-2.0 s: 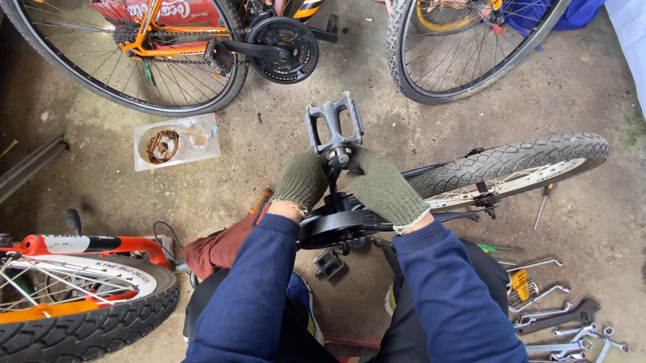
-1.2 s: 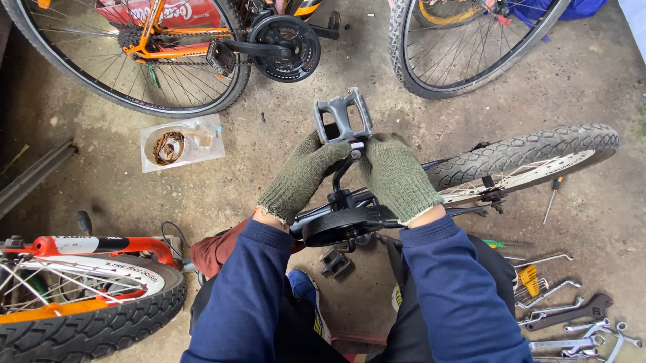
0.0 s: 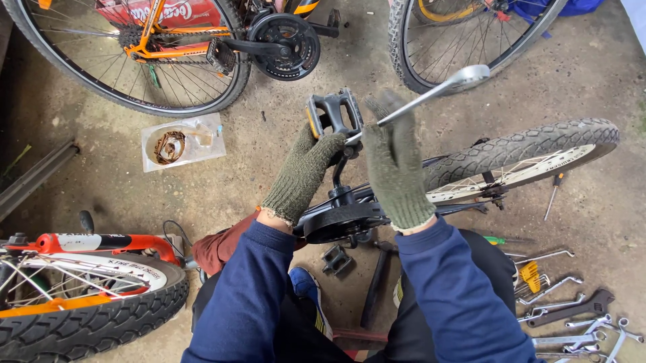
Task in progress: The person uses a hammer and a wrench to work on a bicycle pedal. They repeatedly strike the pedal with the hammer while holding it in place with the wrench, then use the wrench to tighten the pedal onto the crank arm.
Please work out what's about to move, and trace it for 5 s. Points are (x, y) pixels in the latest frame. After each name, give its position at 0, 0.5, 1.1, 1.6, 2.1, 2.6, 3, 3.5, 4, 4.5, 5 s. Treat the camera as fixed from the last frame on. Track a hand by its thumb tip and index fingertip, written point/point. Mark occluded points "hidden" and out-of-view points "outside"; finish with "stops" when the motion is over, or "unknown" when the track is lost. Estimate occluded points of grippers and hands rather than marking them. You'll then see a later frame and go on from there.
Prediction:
grey bicycle pedal: (334, 114) (351, 107) (368, 114) (339, 115) (335, 118) (340, 119) (344, 117) (336, 115) (333, 114) (342, 107) (358, 105)
long silver combination wrench: (416, 103) (299, 143) (328, 161) (339, 154) (340, 157) (349, 153) (370, 147) (385, 139) (415, 114) (297, 137) (311, 145)
left hand: (349, 130)/(343, 118) (283, 108)/(288, 107) (320, 176)/(319, 172) (334, 167)/(328, 166) (342, 159)/(334, 161) (350, 162)/(347, 135) (359, 138)/(348, 125) (356, 134)/(341, 128) (355, 131)/(343, 119) (313, 123)/(329, 115) (296, 124)/(296, 111)
right hand: (368, 132)/(380, 98) (341, 150)/(336, 134) (370, 136)/(389, 106) (354, 146)/(355, 122) (324, 164)/(331, 153) (352, 155)/(358, 139) (360, 151)/(362, 141) (368, 142)/(378, 106) (385, 129)/(399, 84) (331, 143)/(330, 126) (340, 145)/(351, 129)

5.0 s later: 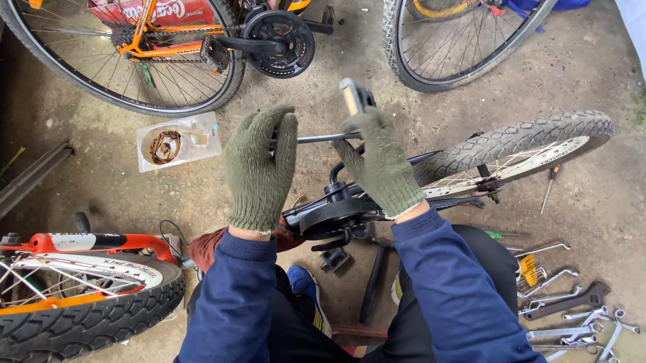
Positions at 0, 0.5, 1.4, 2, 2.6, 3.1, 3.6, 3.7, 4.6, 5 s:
grey bicycle pedal: (355, 99) (363, 104) (320, 113) (322, 108) (310, 111) (312, 109) (338, 93) (337, 92) (366, 104) (355, 104)
long silver combination wrench: (308, 139) (333, 149) (333, 147) (351, 145) (368, 143) (392, 104) (353, 88) (316, 106) (337, 143) (341, 144)
left hand: (293, 119)/(292, 105) (320, 162)/(318, 158) (334, 163)/(337, 148) (358, 129)/(341, 124) (333, 129)/(325, 133) (326, 126)/(329, 125) (311, 109)/(328, 115) (304, 107)/(322, 113) (323, 140)/(301, 140) (333, 158)/(330, 154)
right hand: (338, 140)/(348, 123) (385, 121)/(377, 103) (330, 152)/(330, 121) (341, 148)/(345, 121) (367, 156)/(366, 137) (382, 117)/(405, 70) (335, 122)/(338, 111) (334, 132)/(334, 119) (379, 110)/(389, 90) (359, 126)/(364, 96)

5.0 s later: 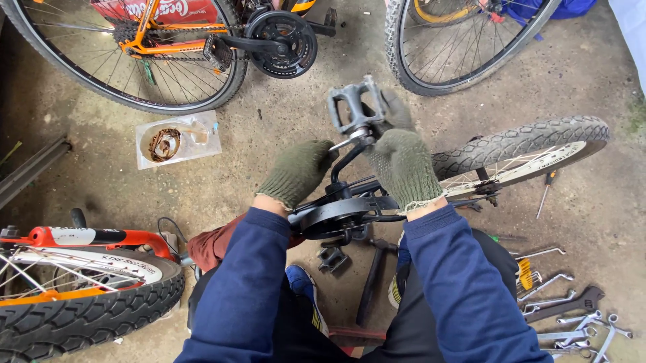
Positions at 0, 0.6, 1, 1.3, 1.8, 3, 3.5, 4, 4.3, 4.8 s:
grey bicycle pedal: (356, 105) (341, 102) (332, 106) (334, 101) (324, 103) (337, 95) (352, 92) (363, 101) (341, 105) (331, 105)
long silver combination wrench: (341, 144) (342, 138) (342, 142) (349, 135) (371, 130) (299, 122) (312, 129) (325, 147) (331, 148) (338, 142)
black crank arm with chainring: (343, 163) (335, 168) (332, 177) (330, 167) (330, 167) (335, 165) (341, 161) (347, 159) (338, 164) (332, 170)
left hand: (333, 158)/(330, 154) (339, 151)/(328, 157) (346, 143)/(349, 134) (350, 139)/(349, 116) (350, 128)/(336, 120) (312, 89)/(319, 94) (297, 106)/(286, 102) (310, 159)/(310, 157) (322, 160)/(315, 162) (340, 145)/(334, 145)
right hand: (360, 127)/(365, 97) (337, 154)/(341, 144) (335, 152)/(342, 143) (335, 153)/(342, 143) (350, 137)/(355, 107) (335, 132)/(330, 113) (349, 127)/(353, 115) (391, 112)/(404, 95) (365, 123)/(370, 102) (330, 151)/(331, 131)

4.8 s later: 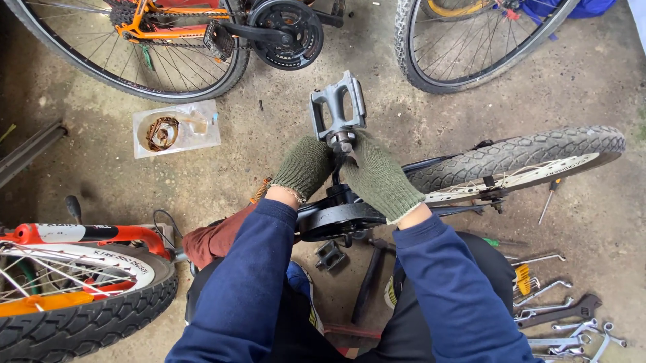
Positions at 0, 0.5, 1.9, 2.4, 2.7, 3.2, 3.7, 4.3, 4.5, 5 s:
grey bicycle pedal: (337, 106) (325, 112) (330, 102) (341, 102) (350, 102) (347, 103) (355, 97) (377, 92) (374, 101) (348, 103)
long silver combination wrench: (342, 144) (332, 150) (407, 109) (419, 109) (432, 111) (431, 103) (299, 132) (332, 136) (335, 143) (343, 144)
black crank arm with chainring: (336, 174) (334, 176) (338, 169) (345, 164) (345, 167) (344, 166) (342, 173) (347, 171) (350, 168) (343, 168)
left hand: (345, 147)/(338, 146) (356, 160)/(347, 153) (338, 125)/(353, 121) (358, 121)/(366, 125) (361, 121)/(367, 126) (346, 115)/(344, 109) (302, 99)/(345, 102) (317, 133)/(310, 113) (315, 153)/(315, 151) (338, 158)/(328, 158)
right hand: (334, 154)/(336, 133) (332, 159)/(336, 141) (367, 111)/(429, 71) (412, 106)/(433, 93) (404, 112)/(411, 94) (390, 112)/(410, 86) (342, 136)/(334, 117) (352, 138)/(360, 114) (359, 142)/(375, 100) (358, 149)/(360, 119)

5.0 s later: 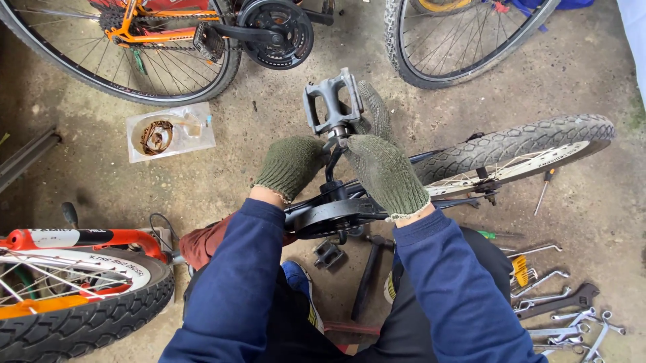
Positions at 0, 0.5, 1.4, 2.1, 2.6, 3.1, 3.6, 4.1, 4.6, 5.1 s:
grey bicycle pedal: (333, 102) (335, 102) (328, 101) (329, 99) (324, 93) (337, 94) (366, 98) (343, 99) (327, 102) (332, 97)
long silver combination wrench: (332, 142) (340, 141) (370, 126) (416, 89) (292, 110) (300, 124) (321, 134) (329, 143) (333, 140) (341, 134)
black crank arm with chainring: (331, 166) (330, 167) (328, 161) (329, 162) (327, 167) (331, 165) (344, 159) (336, 161) (329, 165) (330, 162)
left hand: (328, 157)/(318, 156) (330, 158)/(331, 144) (336, 111)/(331, 111) (340, 123)/(337, 116) (313, 118)/(326, 110) (273, 105)/(246, 82) (309, 140)/(300, 129) (321, 151)/(321, 146) (336, 146)/(329, 144) (341, 147)/(348, 132)
right hand: (345, 146)/(345, 117) (339, 142)/(333, 127) (356, 135)/(360, 117) (373, 115)/(387, 70) (323, 129)/(321, 112) (329, 129)/(338, 107) (376, 110)/(380, 100) (347, 129)/(346, 107) (343, 145)/(328, 129) (333, 153)/(336, 136)

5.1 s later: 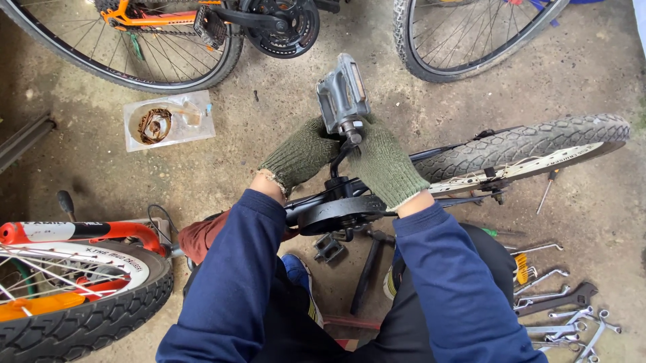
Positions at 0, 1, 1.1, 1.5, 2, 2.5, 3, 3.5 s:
grey bicycle pedal: (342, 93) (337, 92) (339, 91) (344, 86) (343, 89) (362, 85) (371, 87) (384, 99)
long silver combination wrench: (350, 131) (431, 79) (434, 78) (287, 113) (281, 132) (290, 134) (305, 121) (347, 133)
black crank arm with chainring: (338, 160) (337, 159) (338, 158) (336, 169) (340, 164) (345, 156) (349, 153) (354, 156)
left hand: (350, 146)/(358, 130) (350, 115)/(350, 104) (359, 113)/(349, 99) (356, 120)/(350, 96) (337, 103)/(354, 101) (339, 107)/(346, 104) (279, 82)/(259, 85) (337, 129)/(329, 121)
right hand: (341, 152)/(345, 133) (381, 87)/(482, 60) (390, 97)/(447, 73) (337, 125)/(332, 98) (342, 120)/(350, 83) (357, 108)/(386, 82) (360, 101)/(387, 81) (386, 117)/(406, 100)

